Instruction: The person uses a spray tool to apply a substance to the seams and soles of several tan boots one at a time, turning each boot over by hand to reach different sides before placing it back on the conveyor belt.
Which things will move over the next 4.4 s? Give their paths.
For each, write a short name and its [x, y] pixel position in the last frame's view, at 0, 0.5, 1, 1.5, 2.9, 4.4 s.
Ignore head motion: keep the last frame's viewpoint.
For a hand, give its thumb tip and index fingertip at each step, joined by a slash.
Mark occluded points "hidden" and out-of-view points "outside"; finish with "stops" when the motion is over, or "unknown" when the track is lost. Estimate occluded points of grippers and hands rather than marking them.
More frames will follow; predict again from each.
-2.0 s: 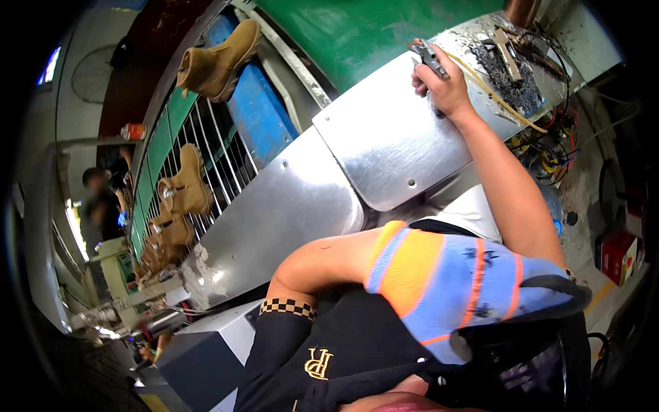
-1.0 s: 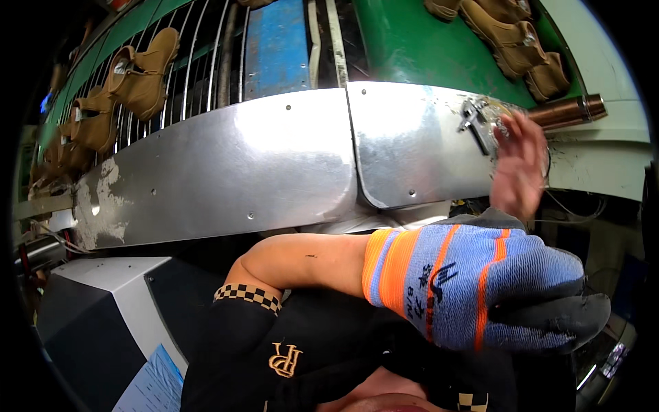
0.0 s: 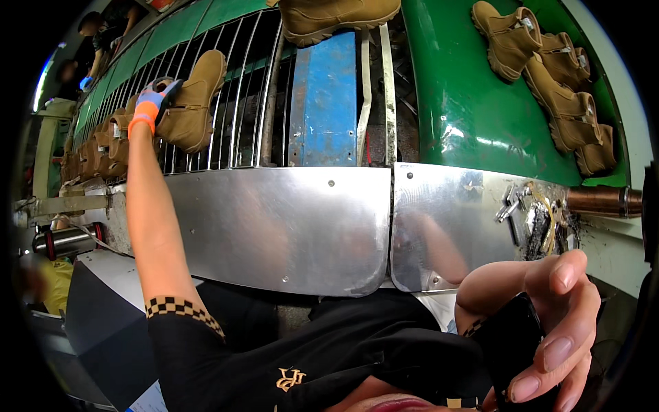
metal spray gun with yellow hose: [509, 210] [509, 210] [509, 210] [509, 210] [502, 231] [443, 270]
tan suede boot: [193, 106] [196, 97] [314, 220] [400, 380] [444, 316] [376, 222]
left hand: [178, 85]/[161, 83] [170, 120]/[156, 115] [320, 291]/[332, 257] outside/[525, 406] [384, 240]/[386, 108] [295, 65]/[343, 73]
right hand: [544, 400]/outside [590, 354]/[601, 366] outside outside [495, 233]/[512, 212] [430, 274]/[430, 247]

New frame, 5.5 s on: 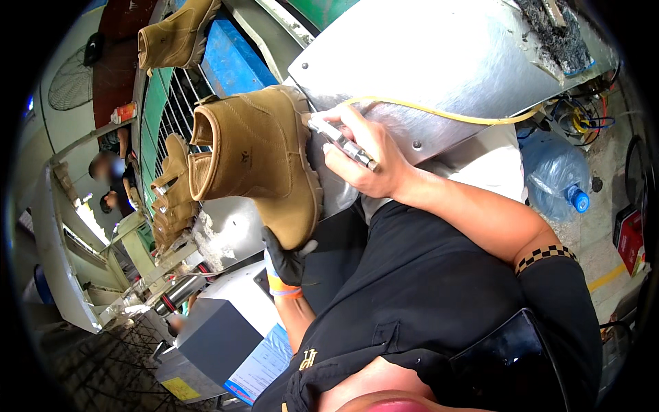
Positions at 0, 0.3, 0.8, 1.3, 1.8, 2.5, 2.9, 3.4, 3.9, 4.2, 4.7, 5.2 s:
metal spray gun with yellow hose: [340, 140] [351, 162] [411, 160] [495, 139] [462, 155] [452, 5] outside outside [511, 30] [446, 24] [475, 63] [480, 5]
tan suede boot: [266, 157] [274, 151] [292, 130] [324, 97] [321, 65] [272, 41] [266, 33] [298, 49] [330, 109] [326, 107] [325, 105] hidden
left hand: [263, 229]/[281, 212] [282, 225]/[308, 205] [308, 196]/[350, 173] [349, 129]/[427, 119] [380, 76]/[439, 69] [191, 75]/[167, 54] [177, 57]/[187, 50] [226, 42]/[211, 25] [254, 163]/[243, 123] [243, 167]/[241, 124] [240, 151]/[242, 122] unknown
right hand: [331, 152]/[320, 123] [345, 174]/[330, 144] [401, 176]/[387, 148] [477, 168]/[486, 179] [448, 167]/[462, 116] [427, 11]/outside outside outside/[366, 2] [492, 32]/[483, 12] [427, 35]/[413, 22] [467, 76]/[452, 57] [473, 10]/outside

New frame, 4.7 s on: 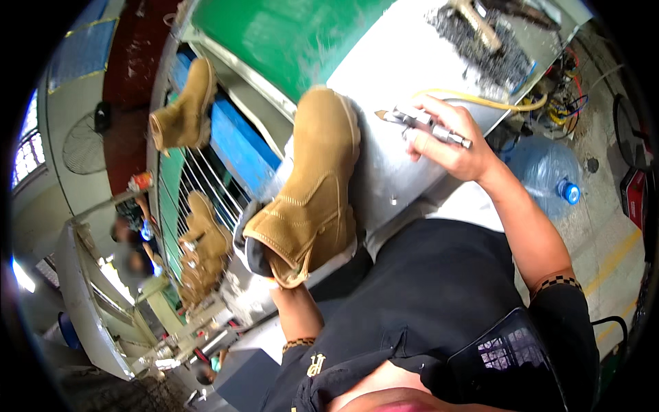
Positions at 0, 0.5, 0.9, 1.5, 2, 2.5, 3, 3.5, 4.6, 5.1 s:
metal spray gun with yellow hose: [420, 123] [416, 63] [434, 53] [432, 44] [431, 48] [485, 87] [337, 217] [230, 216] [357, 199] [345, 192]
tan suede boot: [314, 185] outside outside stops
tan suede boot: [204, 227] [204, 227] [204, 227] [213, 228] [265, 233] [279, 257] [261, 257] [234, 252] [251, 215] [260, 207]
left hand: [257, 228]/[255, 204] outside [228, 109]/[213, 93] [189, 226]/[188, 230] [284, 271]/[269, 265] [302, 229]/[272, 200] [190, 274]/[156, 228] [177, 217]/[154, 172] [165, 205]/[185, 169] [197, 226]/[218, 194]
right hand: [415, 136]/[403, 121] [412, 70]/[400, 48] [424, 60]/[414, 42] [422, 50]/[413, 31] [418, 58]/[410, 34] [471, 98]/[472, 68] [336, 232]/[296, 201] [231, 231]/[192, 217] [358, 217]/[337, 190] [340, 206]/[329, 181]

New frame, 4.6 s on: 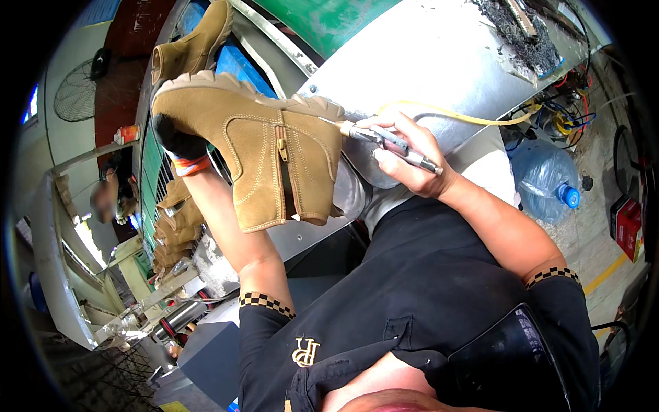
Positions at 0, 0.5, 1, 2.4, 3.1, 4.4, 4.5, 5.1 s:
metal spray gun with yellow hose: [386, 141] [370, 135] [353, 149] [469, 168] [534, 132] [452, 28] stops
tan suede boot: [257, 139] [259, 151] [265, 177] [333, 143] [383, 95] [413, 92] [411, 87] outside
left hand: [154, 122]/[187, 88] [183, 164]/[213, 133] [247, 234]/[262, 215] [364, 199]/[404, 183] [424, 101]/[477, 109] [336, 95]/[329, 54] [329, 85]/[323, 53] outside
right hand: [384, 161]/[362, 130] [363, 149]/[353, 121] [346, 160]/[335, 130] [459, 186]/[448, 165] [521, 144]/[508, 106] [440, 27]/[434, 16] [440, 28]/[435, 15] [443, 34]/[440, 16]

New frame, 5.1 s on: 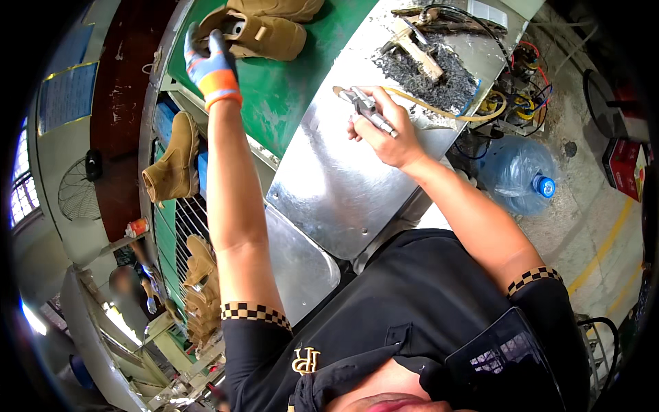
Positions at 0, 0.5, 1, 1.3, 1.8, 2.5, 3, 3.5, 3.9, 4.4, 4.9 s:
metal spray gun with yellow hose: [366, 108] [376, 99] [372, 91] [372, 95] [370, 97] [365, 121] [225, 287] [275, 219] [307, 220] [332, 210] [332, 209]
tan suede boot: [202, 270] [202, 270] [210, 266] [206, 273] [277, 283] [256, 297] [240, 294] [231, 266] [239, 252] [246, 249] [252, 245]
left hand: [216, 31]/[202, 28] [176, 247]/[160, 252] [190, 262]/[189, 270] [210, 288]/[208, 290] [304, 285]/[284, 257] [191, 305]/[162, 280] [175, 256]/[158, 220] [158, 242]/[156, 203] [157, 238]/[157, 203] [162, 243]/[177, 210] [185, 260]/[200, 226]
right hand: [357, 118]/[352, 96] [365, 110]/[358, 87] [364, 103]/[358, 81] [363, 107]/[357, 84] [359, 108]/[354, 88] [356, 136]/[346, 115] [230, 292]/[192, 286] [275, 237]/[251, 214] [305, 235]/[282, 212] [333, 227]/[319, 208] [328, 223]/[317, 208]

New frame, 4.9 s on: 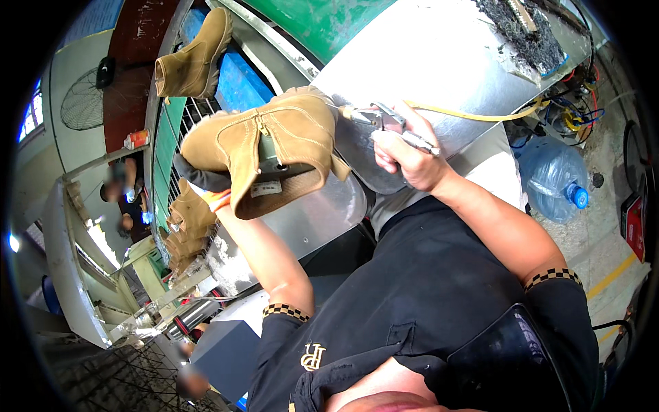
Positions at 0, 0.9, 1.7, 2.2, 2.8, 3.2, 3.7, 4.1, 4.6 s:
metal spray gun with yellow hose: [386, 123] [365, 143] [431, 150] [520, 102] [503, 124] [490, 135] [469, 31] [463, 10] [466, 8]
tan suede boot: [268, 146] [290, 166] [329, 147] [371, 111] [366, 73] [368, 73] [367, 82] [412, 95] outside
left hand: [176, 159]/[206, 122] [290, 234]/[307, 217] [351, 209]/[392, 192] [405, 132]/[472, 139] [507, 128]/[491, 79] [466, 103]/[483, 86] [275, 89]/[236, 38] [342, 74]/[329, 36] outside
right hand: [378, 136]/[366, 118] [356, 154]/[345, 127] [423, 163]/[408, 143] [507, 121]/[516, 143] [495, 133]/[496, 91] [482, 147]/[492, 104] [455, 39]/[446, 22] [449, 14]/[442, 1] [453, 7]/outside

